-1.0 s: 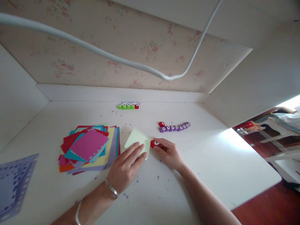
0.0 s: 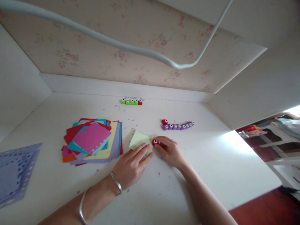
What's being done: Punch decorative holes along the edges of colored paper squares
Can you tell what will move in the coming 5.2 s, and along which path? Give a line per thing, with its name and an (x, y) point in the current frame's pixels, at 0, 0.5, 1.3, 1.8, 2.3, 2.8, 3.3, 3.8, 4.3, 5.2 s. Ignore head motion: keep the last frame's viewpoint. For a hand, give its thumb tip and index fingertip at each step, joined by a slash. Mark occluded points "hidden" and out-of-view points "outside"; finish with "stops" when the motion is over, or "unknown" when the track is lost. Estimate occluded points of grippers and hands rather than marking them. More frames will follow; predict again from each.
light green paper square: (140, 142) (143, 148) (148, 154) (148, 155) (149, 155) stops
red craft punch: (155, 142) (155, 144) (155, 145) (155, 145) (154, 145) (152, 146) (154, 145) (155, 145) (161, 144) (169, 120)
left hand: (144, 161)/(153, 155) (147, 162)/(149, 151) (152, 174)/(152, 160) (153, 175)/(153, 161) stops
right hand: (157, 145)/(153, 141) (159, 146)/(154, 141) (161, 147)/(157, 141) (160, 148)/(156, 141) (160, 142)/(157, 140) (155, 144)/(154, 144) (156, 144)/(156, 145) (156, 144)/(157, 145) (164, 143)/(161, 144) (170, 120)/(169, 120)

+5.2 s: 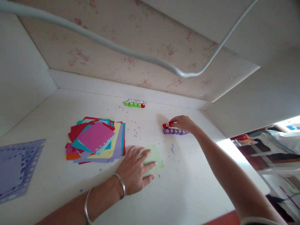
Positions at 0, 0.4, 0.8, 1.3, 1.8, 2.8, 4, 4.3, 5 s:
light green paper square: (153, 156) (153, 156) (151, 157) (148, 156) (145, 157) (143, 155) (145, 155) stops
red craft punch: (143, 106) (143, 106) (142, 105) (151, 121) (159, 143) (156, 145) (153, 148) stops
left hand: (155, 176)/(157, 164) (154, 175)/(157, 162) (151, 171)/(155, 158) (145, 159)/(145, 149) (140, 155)/(145, 144) (142, 146)/(141, 142) (143, 157)/(147, 148) (147, 166)/(150, 155) (148, 169)/(150, 155)

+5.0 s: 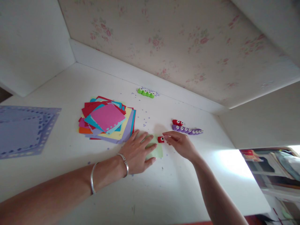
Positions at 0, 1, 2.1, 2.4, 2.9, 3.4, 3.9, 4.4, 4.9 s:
red craft punch: (161, 139) (161, 139) (161, 139) (161, 139) (161, 140) (160, 140) (160, 140) (166, 143) (172, 144)
right hand: (167, 137)/(163, 136) (163, 138)/(160, 139) (162, 138)/(162, 140) (162, 138)/(162, 140) (163, 138)/(161, 140) (162, 138)/(161, 141) (162, 139)/(161, 140) (169, 143)/(166, 142) (175, 143)/(172, 142)

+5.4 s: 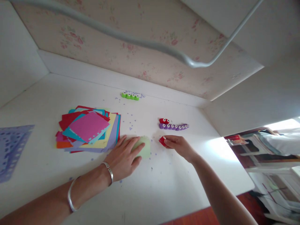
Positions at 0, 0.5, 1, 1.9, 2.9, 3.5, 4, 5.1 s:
red craft punch: (163, 142) (164, 142) (166, 137) (163, 141) (174, 120) (171, 122) stops
green craft punch: (137, 97) (137, 97) (137, 97) (137, 97) (137, 97) (137, 97) (137, 101) (151, 133)
left hand: (140, 157)/(145, 145) (140, 157)/(145, 145) (141, 157)/(144, 147) (139, 155)/(143, 147) (139, 152)/(139, 142) (138, 151)/(138, 142) (135, 150)/(137, 139) (133, 142)/(135, 137)
right hand: (165, 142)/(161, 139) (168, 141)/(162, 138) (170, 137)/(166, 132) (163, 140)/(163, 140) (175, 121)/(173, 116) (161, 109)/(156, 107) (139, 102)/(137, 101) (152, 137)/(152, 130)

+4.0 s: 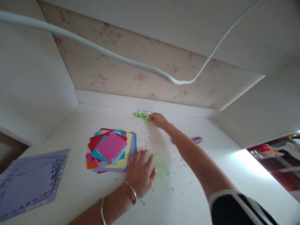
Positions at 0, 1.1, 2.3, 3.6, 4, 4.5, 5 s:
green craft punch: (149, 119) (167, 149) (165, 153) (160, 159) (158, 159) (157, 159) (156, 159)
left hand: (154, 168)/(154, 156) (151, 160)/(152, 154) (153, 159)/(153, 154) (160, 175)/(160, 165) (164, 182)/(161, 170) stops
right hand: (150, 119)/(149, 118) (169, 153)/(167, 146) (167, 157)/(164, 149) (166, 155)/(163, 154) (162, 154)/(161, 155) (161, 155)/(160, 155) (161, 155)/(160, 157)

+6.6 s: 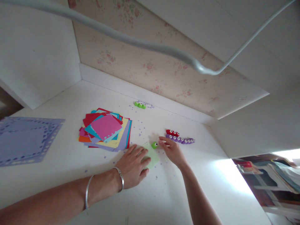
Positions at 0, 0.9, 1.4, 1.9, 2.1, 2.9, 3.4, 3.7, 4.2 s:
light green paper square: (150, 156) (150, 154) (149, 153) (148, 152) (147, 152) (150, 154) (149, 164) (150, 164) (145, 159)
green craft punch: (155, 145) (182, 133) stops
green craft punch: (143, 106) (143, 106) (143, 106) (144, 107) (148, 118) (160, 150) (158, 148) stops
left hand: (150, 170)/(152, 161) (147, 166)/(153, 160) (144, 165)/(153, 160) (146, 165)/(152, 159) (147, 162)/(149, 158) (147, 163)/(149, 153) (143, 149)/(148, 145) (150, 163)/(147, 150) (144, 154)/(147, 142)
right hand: (160, 142)/(158, 139) (184, 134)/(181, 133) (166, 119)/(163, 118) (145, 108)/(143, 108) (149, 117)/(146, 117) (165, 154)/(161, 147) (162, 152)/(160, 146) (162, 151)/(160, 146) (164, 150)/(162, 145)

